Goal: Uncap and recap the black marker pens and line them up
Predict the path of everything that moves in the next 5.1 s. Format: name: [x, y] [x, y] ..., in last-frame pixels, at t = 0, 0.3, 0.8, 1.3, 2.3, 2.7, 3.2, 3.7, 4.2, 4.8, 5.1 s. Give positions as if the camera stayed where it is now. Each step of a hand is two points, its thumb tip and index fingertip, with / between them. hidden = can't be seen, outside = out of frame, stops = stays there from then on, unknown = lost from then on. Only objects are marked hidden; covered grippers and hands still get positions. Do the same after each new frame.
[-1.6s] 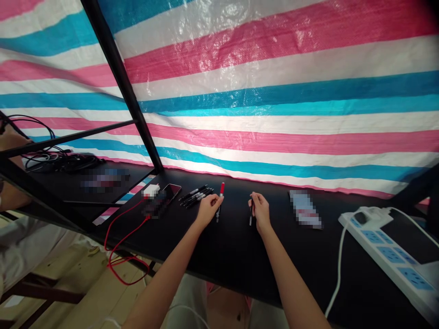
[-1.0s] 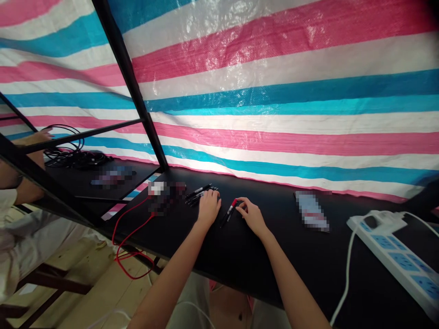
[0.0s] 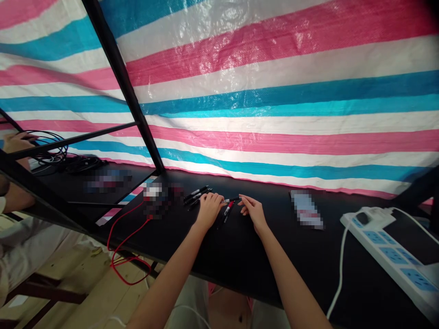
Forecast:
black marker pen: [222, 201] [221, 202] [217, 200] [219, 197] [223, 211] stops
black marker pen: hidden hidden hidden hidden hidden [202, 198] [220, 197] [222, 200] [214, 198] [216, 204] [220, 207]
black pen refill: [237, 199] [237, 201] [244, 195] [254, 214] [229, 215] stops
black pen refill: hidden hidden hidden hidden hidden hidden hidden [236, 200] [251, 201] [235, 215] [231, 215]
left hand: [226, 203]/[223, 202] [227, 205]/[226, 203] [221, 201]/[221, 201] [220, 199]/[216, 206] [211, 198]/[210, 198] [206, 199]/[204, 192] [219, 200]/[221, 197] [224, 204]/[227, 201] [214, 200]/[217, 194] [214, 202]/[217, 201] [221, 205]/[222, 202]
right hand: [242, 197]/[238, 195] [242, 198]/[239, 197] [263, 193]/[263, 194] [258, 195]/[257, 198] [239, 202]/[239, 202] [237, 204]/[237, 208] [243, 198]/[239, 196] [241, 199]/[238, 198] [265, 191]/[263, 195] [241, 203]/[241, 199] [237, 208]/[235, 204]

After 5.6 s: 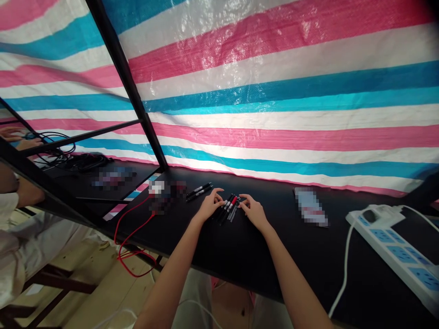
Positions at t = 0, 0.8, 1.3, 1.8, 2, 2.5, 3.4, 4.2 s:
black marker pen: [200, 193] [202, 193] [218, 194] [223, 197] [223, 197] [217, 195] [220, 204] [219, 203]
black pen refill: hidden hidden hidden [239, 196] [241, 196] [256, 209] [234, 211] [234, 211]
left hand: [224, 203]/[224, 192] [206, 195]/[205, 193] [218, 194]/[220, 194] [227, 200]/[228, 198] [227, 200]/[228, 199] [219, 196]/[217, 197] [219, 199]/[219, 202] [203, 193]/[201, 188]
right hand: [241, 204]/[238, 197] [243, 205]/[238, 198] [242, 203]/[237, 199] [244, 196]/[239, 195] [247, 194]/[243, 193] [262, 192]/[261, 195] [242, 202]/[239, 200] [241, 204]/[237, 202]

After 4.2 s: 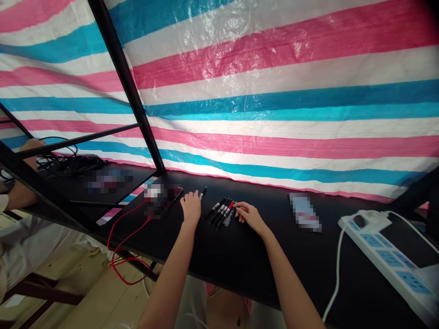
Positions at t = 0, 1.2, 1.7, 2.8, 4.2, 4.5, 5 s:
black marker pen: [199, 196] [223, 200] [207, 198] [216, 208] stops
black pen refill: hidden [238, 200] [250, 207] [234, 217] stops
left hand: [200, 198]/[199, 192] [220, 203]/[222, 200] [207, 199]/[207, 198] [217, 204]/[215, 206] [207, 202]/[205, 207] [212, 202]/[208, 207] [214, 206]/[210, 206]
right hand: [238, 209]/[234, 207] [244, 199]/[241, 199] [262, 194]/[260, 200] [241, 210]/[239, 207] [249, 205]/[246, 206] [241, 208]/[240, 208] [239, 210]/[239, 213]

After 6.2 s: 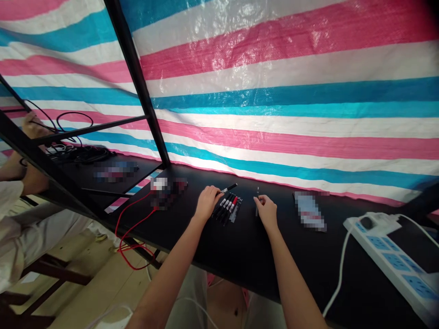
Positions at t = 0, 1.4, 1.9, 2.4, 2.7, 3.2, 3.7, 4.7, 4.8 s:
black marker pen: [224, 191] [228, 197] [214, 185] [207, 189] [207, 193] stops
black pen refill: hidden hidden [235, 214] [235, 214] [235, 214] [237, 216] [259, 204] [254, 196] [254, 195]
left hand: [223, 194]/[221, 195] [227, 198]/[225, 198] [214, 188]/[212, 187] [208, 190]/[205, 190] [208, 193]/[204, 194] [227, 202]/[225, 200] [224, 202]/[220, 201] [226, 199]/[226, 199] [226, 198]/[226, 198]
right hand: [257, 198]/[258, 201] [261, 190]/[254, 193] [245, 197]/[240, 192] [244, 206]/[243, 210] [243, 207]/[242, 208] [242, 210]/[243, 211] [261, 206]/[262, 207] [255, 194]/[252, 194] [255, 194]/[252, 194]

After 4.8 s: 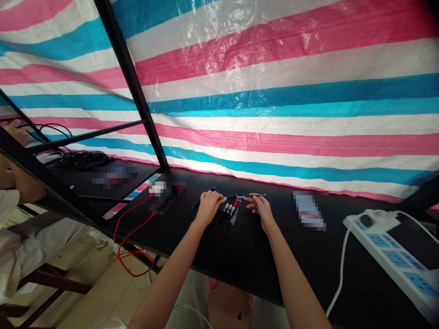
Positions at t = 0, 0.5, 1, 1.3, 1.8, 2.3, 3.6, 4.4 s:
black marker pen: [222, 200] [224, 199] [220, 195] [215, 192] [213, 190] [206, 196] [203, 199] [203, 199]
black pen refill: hidden hidden [235, 216] [235, 216] [235, 216] [235, 216] [257, 203] [263, 203]
black pen refill: [252, 196] [252, 196] [239, 185] [236, 179] hidden hidden hidden hidden
left hand: [224, 200]/[224, 200] [225, 201]/[225, 201] [221, 196]/[220, 195] [216, 193]/[216, 191] [214, 193]/[211, 185] [208, 197]/[208, 193] [223, 209]/[216, 209] [227, 205]/[225, 206]
right hand: [253, 196]/[250, 195] [254, 195]/[251, 195] [245, 202]/[239, 198] [244, 203]/[238, 201] [244, 204]/[238, 202] [244, 204]/[238, 202] [259, 205]/[260, 203] [263, 206]/[264, 208]

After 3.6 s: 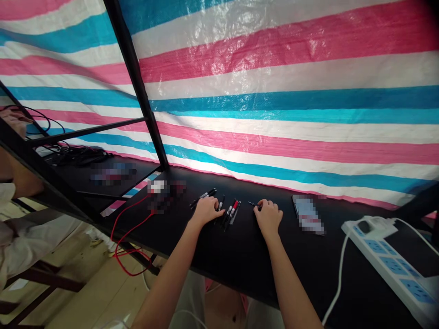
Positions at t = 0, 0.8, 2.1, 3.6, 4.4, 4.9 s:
black marker pen: [220, 207] [227, 203] [228, 205] [209, 197] stops
left hand: [223, 210]/[216, 210] [227, 206]/[225, 207] [230, 207]/[226, 208] [210, 198]/[207, 200] [226, 204]/[222, 205] [224, 206]/[227, 203]
right hand: [259, 207]/[259, 206] [262, 208]/[263, 210] [261, 195]/[257, 196] [247, 202]/[241, 202] [241, 208]/[240, 210] [240, 211]/[239, 214]

